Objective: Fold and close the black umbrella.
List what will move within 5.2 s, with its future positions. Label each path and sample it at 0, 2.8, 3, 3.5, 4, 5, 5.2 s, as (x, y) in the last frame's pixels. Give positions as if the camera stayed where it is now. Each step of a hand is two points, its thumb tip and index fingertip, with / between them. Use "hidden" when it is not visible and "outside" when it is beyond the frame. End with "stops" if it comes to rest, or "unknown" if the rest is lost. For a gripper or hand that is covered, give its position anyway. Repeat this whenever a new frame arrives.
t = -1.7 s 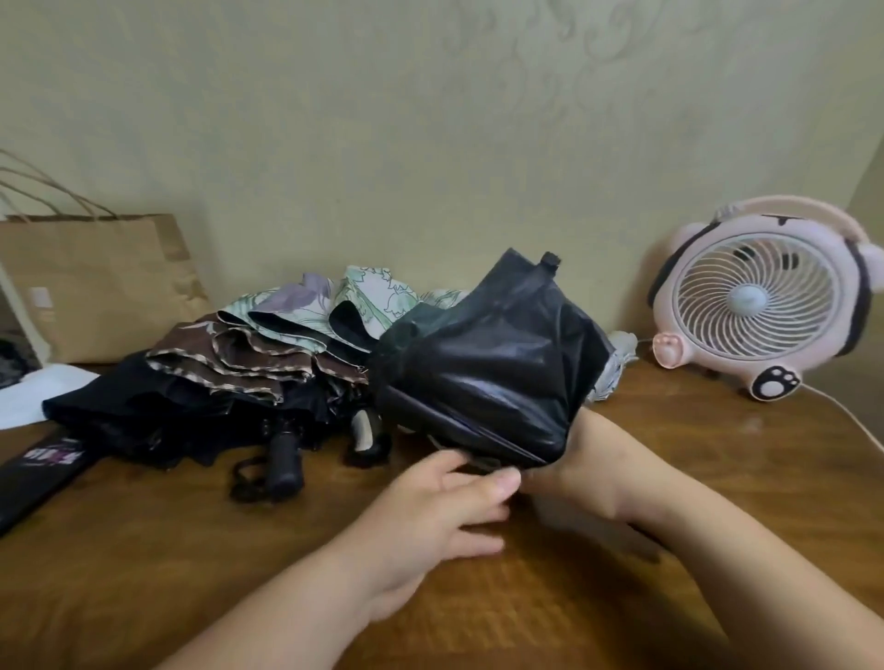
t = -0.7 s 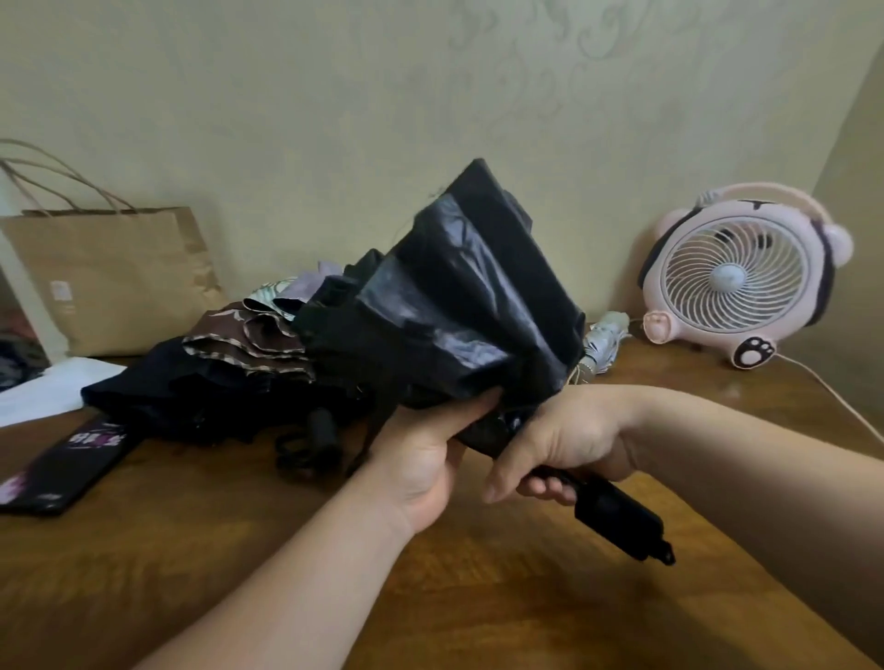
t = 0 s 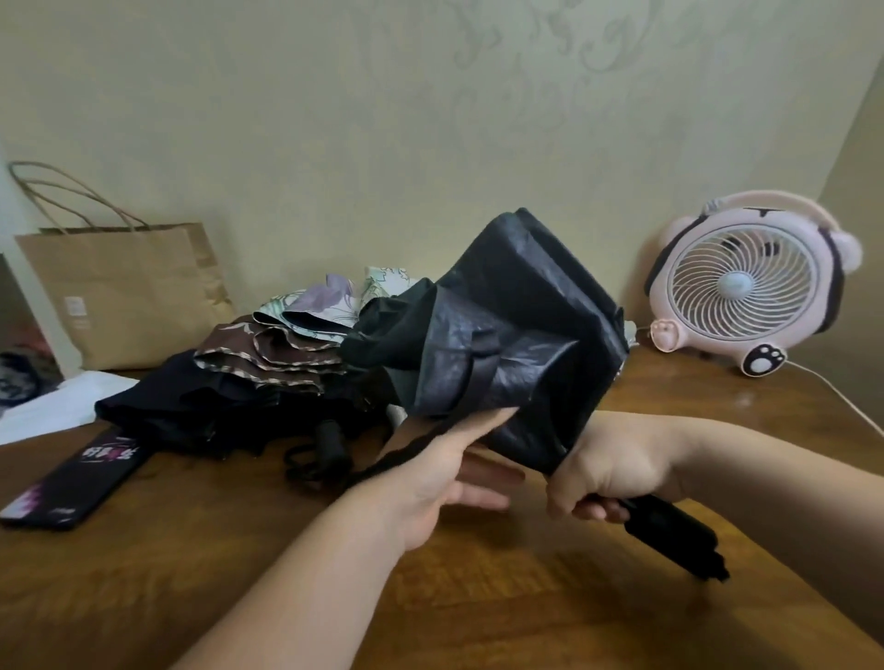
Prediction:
black folding umbrella: (504, 366) (569, 427) (577, 430) (578, 428) (574, 428) (561, 445) (555, 458)
left hand: (524, 411)/(522, 415) (570, 563)/(566, 547) (569, 533)/(538, 578) (573, 504)/(562, 544) (571, 540)/(588, 508) (577, 508)/(564, 373) (564, 481)/(587, 397)
right hand: (560, 514)/(593, 510) (620, 494)/(662, 473) (666, 493)/(679, 471) (647, 512)/(672, 481) (621, 483)/(663, 482) (632, 494)/(653, 487) (605, 490)/(608, 479)

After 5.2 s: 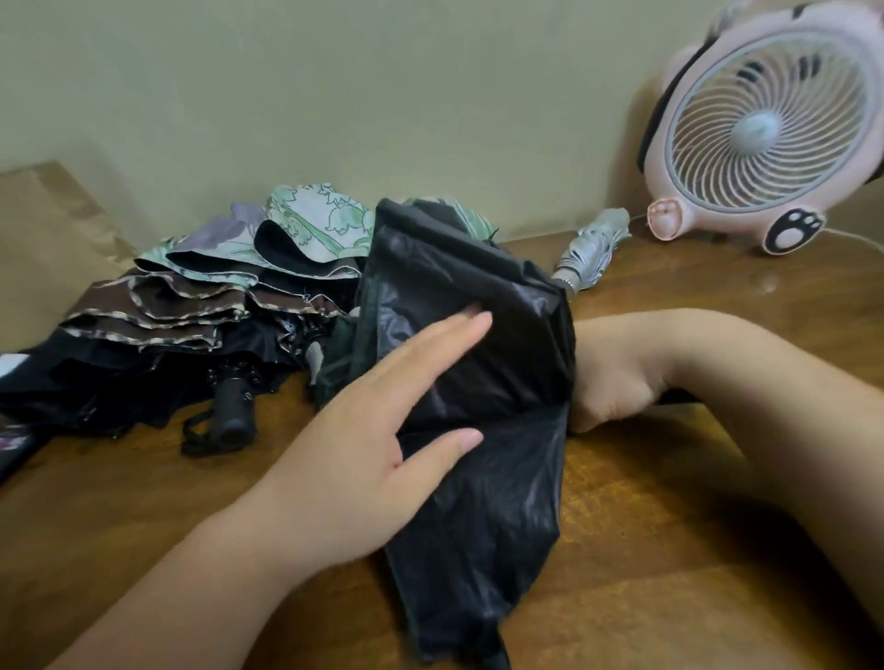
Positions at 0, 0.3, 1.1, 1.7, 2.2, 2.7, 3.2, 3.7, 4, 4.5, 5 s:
black folding umbrella: (483, 394) (481, 411) (469, 423) (480, 409) (471, 396) (473, 399) (464, 413) (468, 396) (476, 405) (479, 413) (484, 421)
left hand: (476, 427)/(493, 309) (494, 462)/(508, 360) (466, 424)/(454, 321) (487, 400)/(469, 322) (498, 581)/(452, 563) (495, 526)/(457, 564) (445, 505)/(417, 509) (450, 462)/(421, 344) (438, 491)/(396, 360) (447, 495)/(373, 364) (482, 561)/(422, 427)
right hand: (564, 422)/(570, 408) (546, 411)/(559, 408) (539, 388)/(512, 357) (489, 362)/(496, 294) (482, 342)/(535, 289) (542, 408)/(562, 412) (548, 474)/(534, 439) (533, 479)/(508, 401) (596, 514)/(572, 440) (592, 519)/(582, 440) (582, 494)/(565, 464)

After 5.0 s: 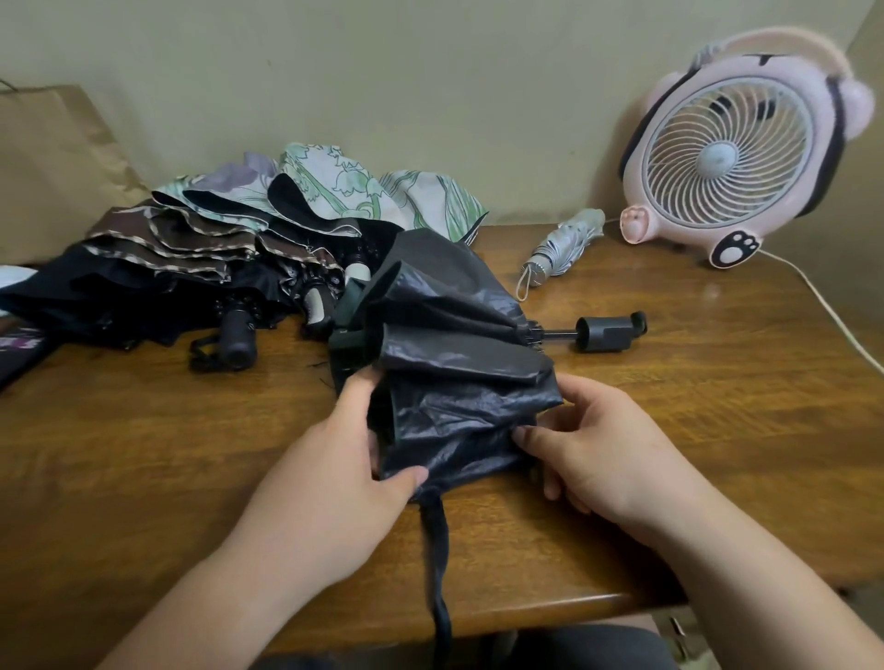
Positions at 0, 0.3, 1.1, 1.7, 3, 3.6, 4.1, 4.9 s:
black folding umbrella: (453, 359) (454, 361) (462, 347) (453, 356) (436, 347) (442, 349) (434, 347) (442, 360)
left hand: (438, 460)/(405, 356) (450, 447)/(398, 382) (475, 441)/(509, 354) (432, 408)/(438, 360) (438, 418)/(413, 345) (438, 431)/(403, 378) (396, 391)/(384, 284) (428, 401)/(402, 307)
right hand: (521, 424)/(511, 400) (518, 434)/(510, 423) (488, 474)/(457, 432) (511, 520)/(491, 483) (439, 461)/(431, 382) (468, 259)/(489, 244) (516, 368)/(504, 314) (510, 447)/(517, 433)

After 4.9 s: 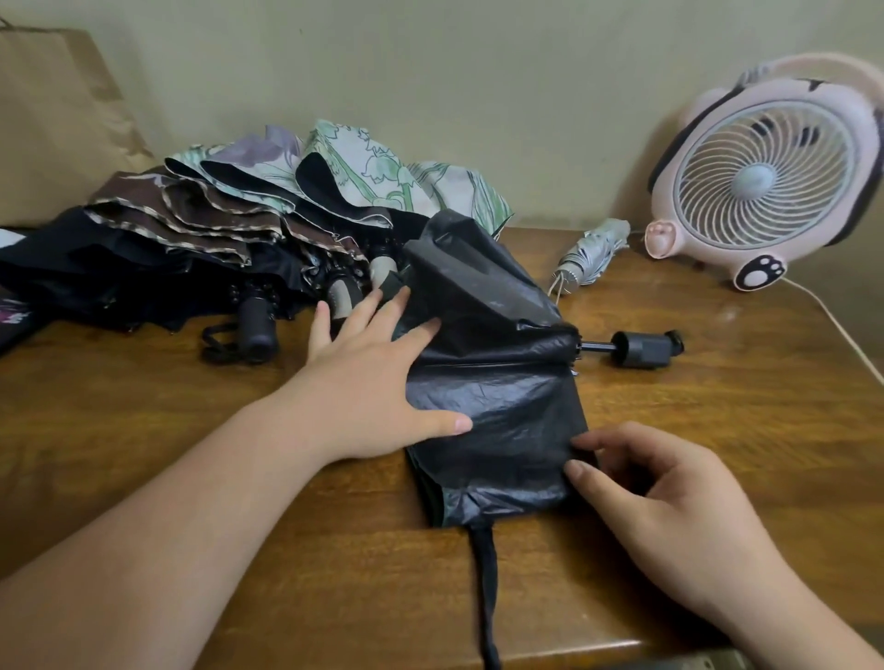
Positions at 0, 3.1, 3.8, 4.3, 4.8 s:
left hand: (474, 413)/(441, 308) (484, 503)/(500, 378) (458, 513)/(434, 399) (466, 522)/(495, 382) (462, 355)/(446, 308)
right hand: (564, 470)/(574, 455) (516, 487)/(493, 481) (564, 428)/(552, 423) (550, 395)/(573, 347) (545, 412)/(563, 361)

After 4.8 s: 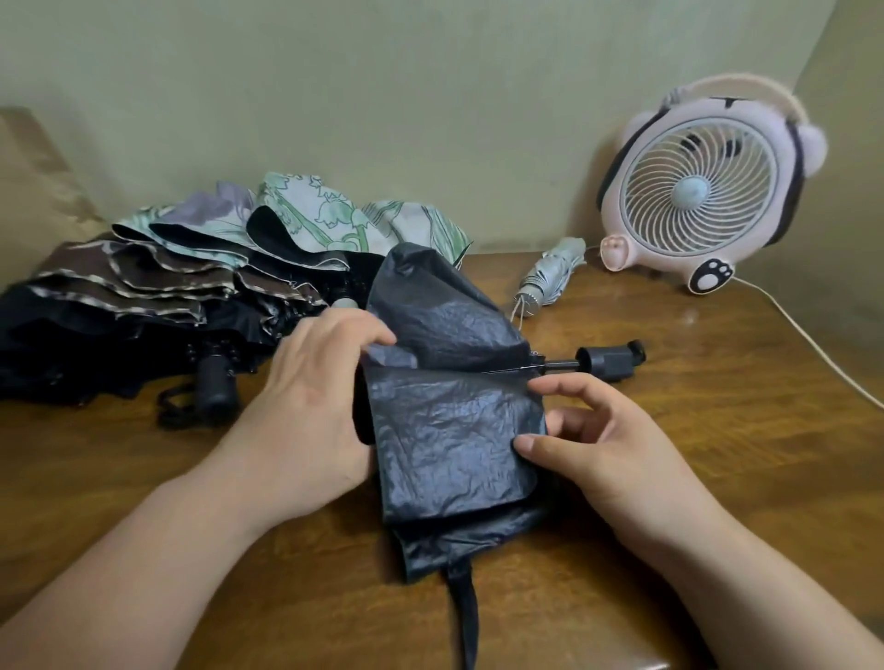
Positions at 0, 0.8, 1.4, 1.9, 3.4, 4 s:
black folding umbrella: (453, 394) (456, 396) (442, 395) (440, 396) (466, 392) (476, 397)
left hand: (420, 395)/(399, 349) (385, 452)/(427, 389) (376, 448)/(420, 420) (403, 436)/(374, 423) (507, 498)/(457, 360) (509, 554)/(493, 399)
right hand: (509, 443)/(522, 389) (549, 483)/(542, 455) (429, 448)/(418, 384) (430, 456)/(424, 363) (441, 469)/(444, 353) (550, 390)/(579, 407)

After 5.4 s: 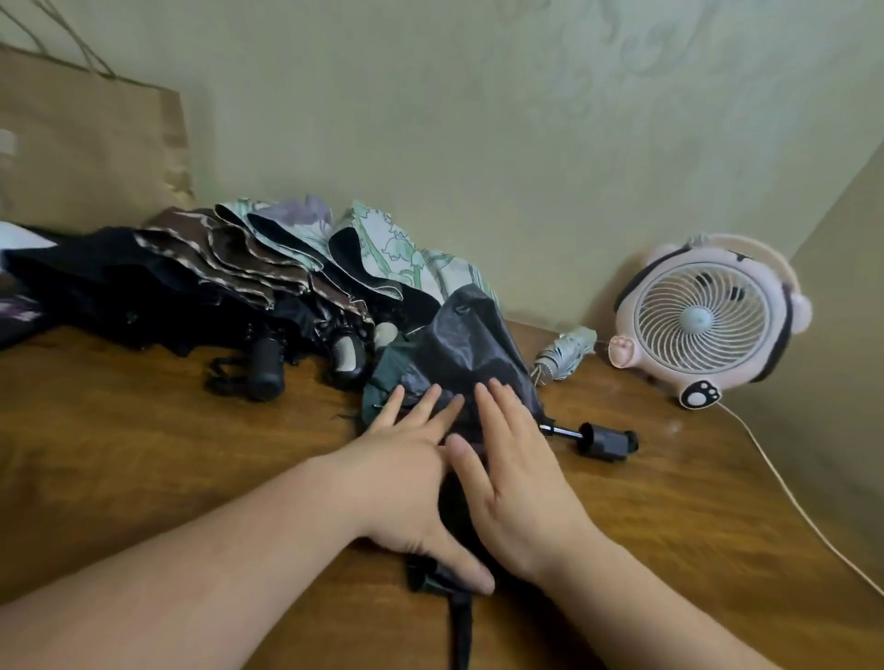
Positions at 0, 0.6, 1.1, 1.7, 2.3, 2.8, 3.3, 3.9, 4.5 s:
black folding umbrella: (463, 421) (478, 434) (492, 421) (495, 440) (473, 450) (490, 443) (483, 446) (481, 447) (490, 449)
left hand: (490, 586)/(490, 427) (479, 581)/(507, 436) (502, 552)/(509, 471) (507, 453)/(452, 448) unknown
right hand: (453, 435)/(477, 375) (516, 373)/(534, 361) (531, 396)/(539, 363) (526, 427)/(527, 419) (564, 425)/(553, 410) (558, 414)/(551, 409) (547, 439)/(525, 384) (516, 440)/(517, 354) (549, 469)/(524, 385)

